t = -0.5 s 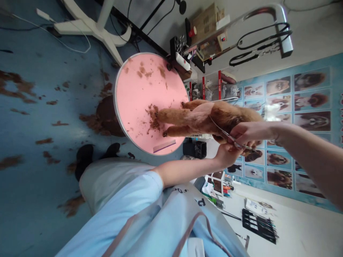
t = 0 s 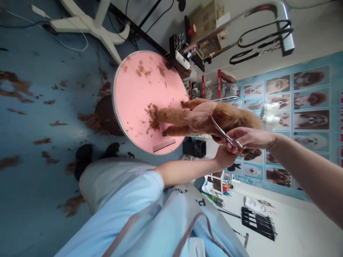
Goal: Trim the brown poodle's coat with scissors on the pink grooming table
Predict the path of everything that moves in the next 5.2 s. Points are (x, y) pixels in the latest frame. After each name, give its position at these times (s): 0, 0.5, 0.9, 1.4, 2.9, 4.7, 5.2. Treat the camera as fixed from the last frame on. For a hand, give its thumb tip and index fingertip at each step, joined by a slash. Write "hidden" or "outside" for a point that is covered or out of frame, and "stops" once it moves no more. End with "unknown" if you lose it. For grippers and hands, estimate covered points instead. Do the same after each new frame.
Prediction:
curved steel scissors: (227, 136) (238, 185) (171, 161) (168, 141) (188, 148) hidden hidden
brown poodle: (208, 119) (218, 121) (232, 131) (244, 138) (229, 129) (240, 143) (243, 143)
left hand: (243, 151)/(239, 151) (223, 147)/(222, 145) (235, 147)/(230, 149) (252, 129)/(246, 132) (221, 130)/(217, 128) (250, 139)/(246, 136) (252, 139)/(246, 135)
right hand: (231, 143)/(222, 143) (240, 199)/(225, 190) (167, 157)/(164, 163) (169, 144)/(169, 144) (193, 142)/(192, 144) unknown

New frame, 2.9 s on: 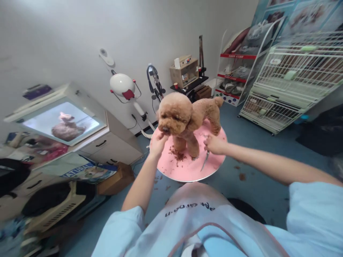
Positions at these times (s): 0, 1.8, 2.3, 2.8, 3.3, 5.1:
curved steel scissors: (206, 157) hidden hidden (168, 132) (175, 130) (203, 126)
brown poodle: (188, 120) (198, 120) (197, 118) (194, 119) (194, 118) (186, 119)
left hand: (170, 133)/(169, 134) (198, 109)/(194, 111) (190, 111)/(185, 114) (169, 114)/(167, 118) (167, 113)/(165, 117) (171, 136)/(168, 135)

